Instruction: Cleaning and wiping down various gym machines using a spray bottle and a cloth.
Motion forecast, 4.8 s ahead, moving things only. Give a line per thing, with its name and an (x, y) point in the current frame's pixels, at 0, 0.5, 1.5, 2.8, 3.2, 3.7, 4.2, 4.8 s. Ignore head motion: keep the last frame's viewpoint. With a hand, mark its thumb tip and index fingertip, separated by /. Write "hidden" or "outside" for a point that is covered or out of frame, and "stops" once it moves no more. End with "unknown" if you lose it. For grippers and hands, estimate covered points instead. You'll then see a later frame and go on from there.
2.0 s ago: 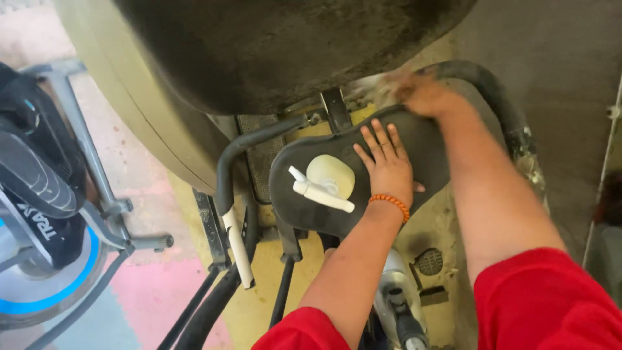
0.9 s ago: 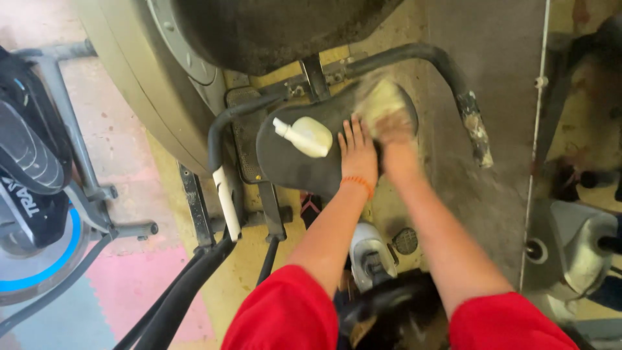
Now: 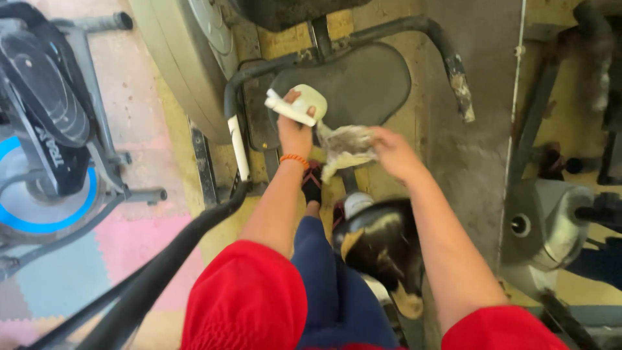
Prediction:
white spray bottle: (301, 106) (290, 194) (304, 275) (357, 248) (308, 284) (256, 316) (253, 348) outside
frayed pale yellow cloth: (346, 146) (381, 216) (387, 234) (407, 248) (399, 261) (333, 323) outside outside
left hand: (314, 110)/(300, 95) (309, 193)/(295, 186) (324, 280)/(312, 268) (354, 267)/(352, 239) (305, 300)/(308, 270) (262, 329)/(266, 314) outside/(264, 348) outside
right hand: (374, 147)/(363, 136) (356, 230)/(361, 218) (355, 250)/(353, 225) (381, 274)/(377, 251) (364, 274)/(373, 254) (340, 332)/(339, 319) outside outside

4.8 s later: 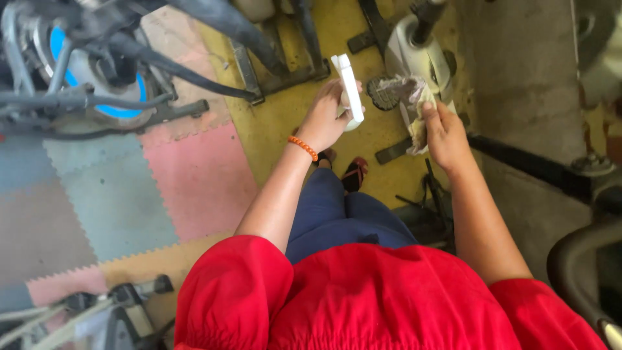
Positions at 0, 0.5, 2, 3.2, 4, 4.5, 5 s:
white spray bottle: (349, 95) (270, 126) (231, 272) outside outside outside outside
frayed pale yellow cloth: (416, 107) (307, 130) (223, 252) (299, 349) outside outside outside
left hand: (356, 110)/(360, 90) (285, 137)/(265, 120) (241, 256)/(227, 272) (311, 348)/outside outside outside outside
right hand: (426, 106)/(417, 104) (301, 127)/(305, 128) (215, 258)/(220, 252) outside outside outside outside

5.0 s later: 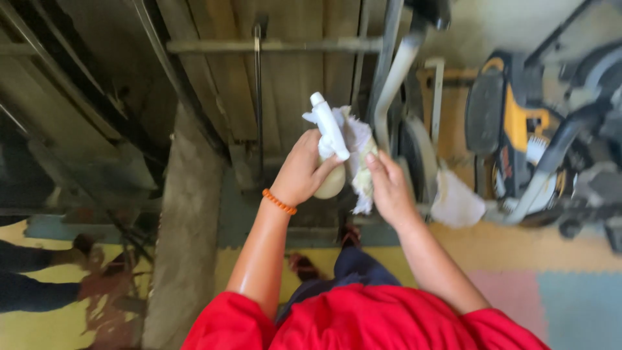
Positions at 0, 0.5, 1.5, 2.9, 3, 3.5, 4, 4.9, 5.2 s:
white spray bottle: (329, 146) (364, 59) outside outside outside outside outside outside outside
frayed pale yellow cloth: (360, 160) (398, 87) outside outside outside outside outside outside outside
left hand: (348, 158)/(332, 141) (387, 71)/(364, 54) outside outside outside outside outside outside outside
right hand: (366, 155)/(353, 154) (405, 75)/(382, 74) outside outside outside outside outside outside outside

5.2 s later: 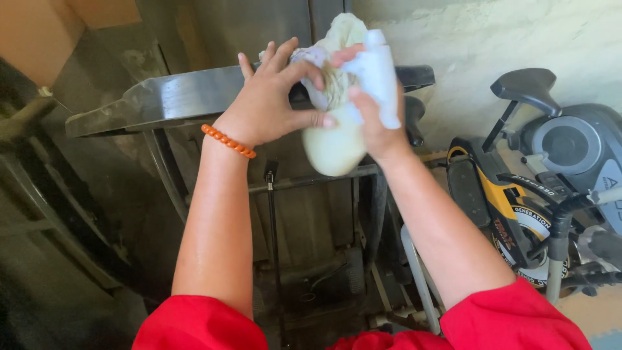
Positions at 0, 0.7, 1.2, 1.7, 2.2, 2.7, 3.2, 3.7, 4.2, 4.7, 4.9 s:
white spray bottle: (358, 109) (385, 110) (391, 101) (327, 112) (323, 107) (317, 102) (301, 109) (301, 112) (303, 112) (313, 115) (316, 115)
frayed pale yellow cloth: (330, 63) (304, 76) (236, 82) (156, 99) (223, 90) (101, 111) (155, 91) (102, 98) (164, 94) (239, 76) (259, 86)
left hand: (328, 128)/(315, 86) (357, 67)/(337, 39) (276, 59)/(260, 50) (181, 64)/(178, 66) (276, 77)/(253, 47) (119, 85)/(123, 91) (204, 86)/(185, 56) (96, 110)/(94, 106) (231, 110)/(197, 89) (281, 104)/(279, 88) (275, 79)/(264, 65)
right hand: (350, 94)/(343, 58) (377, 112)/(376, 86) (388, 103)/(380, 72) (324, 112)/(305, 44) (316, 114)/(300, 59) (309, 110)/(306, 84) (294, 112)/(293, 88) (295, 113)/(291, 88) (296, 116)/(293, 90) (298, 116)/(300, 88) (299, 117)/(303, 87)

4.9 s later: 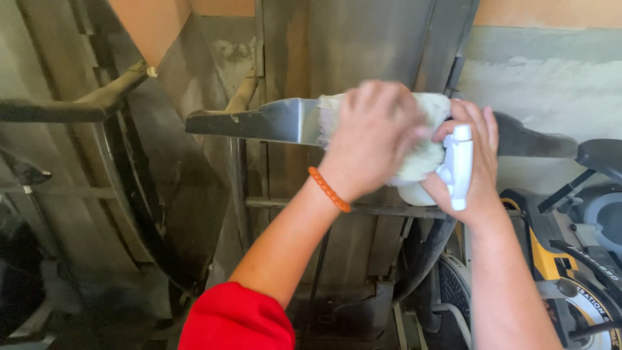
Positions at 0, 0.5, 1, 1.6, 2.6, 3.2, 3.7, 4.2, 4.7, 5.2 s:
white spray bottle: (445, 175) (442, 174) (441, 171) (445, 177) (479, 174) (494, 169) (513, 253) (500, 322) (421, 261) (471, 292)
frayed pale yellow cloth: (398, 134) (404, 113) (331, 102) (387, 174) (371, 144) (393, 147) (419, 177) (426, 253) (379, 245) (409, 197)
left hand: (421, 132)/(413, 114) (400, 89)/(384, 100) (334, 99)/(330, 84) (379, 184)/(374, 168) (359, 142)/(382, 126) (383, 140)/(399, 134) (419, 178)/(419, 169) (439, 252)/(432, 229) (401, 245)/(393, 225) (415, 208)/(409, 193)
right hand: (421, 171)/(439, 142) (424, 167)/(435, 141) (422, 164)/(433, 140) (428, 171)/(440, 107) (468, 174)/(466, 130) (480, 170)/(475, 120) (503, 240)/(498, 211) (481, 300)/(484, 283) (413, 248)/(422, 232) (461, 275)/(468, 259)

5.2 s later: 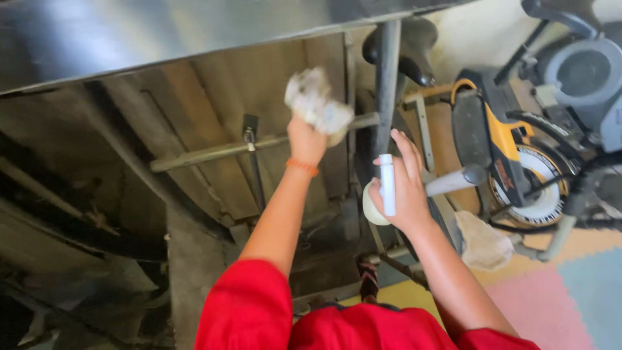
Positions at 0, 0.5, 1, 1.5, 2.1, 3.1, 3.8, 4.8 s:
white spray bottle: (383, 192) (390, 182) (381, 172) (353, 176) (390, 211) (399, 212) (396, 199) (382, 205)
frayed pale yellow cloth: (317, 104) (399, 36) (349, 102) (273, 110) (295, 93) (393, 59) (367, 96) (332, 123)
left hand: (326, 115)/(316, 99) (408, 42)/(379, 24) (352, 132)/(351, 120) (288, 127)/(272, 110) (309, 112)/(301, 95) (397, 77)/(368, 58) (373, 114)/(370, 85) (338, 128)/(338, 113)
right hand: (372, 178)/(374, 159) (380, 173)/(382, 153) (366, 152)/(370, 141) (324, 155)/(329, 149) (374, 182)/(379, 178) (381, 197)/(382, 187) (378, 185)/(377, 177) (367, 186)/(368, 177)

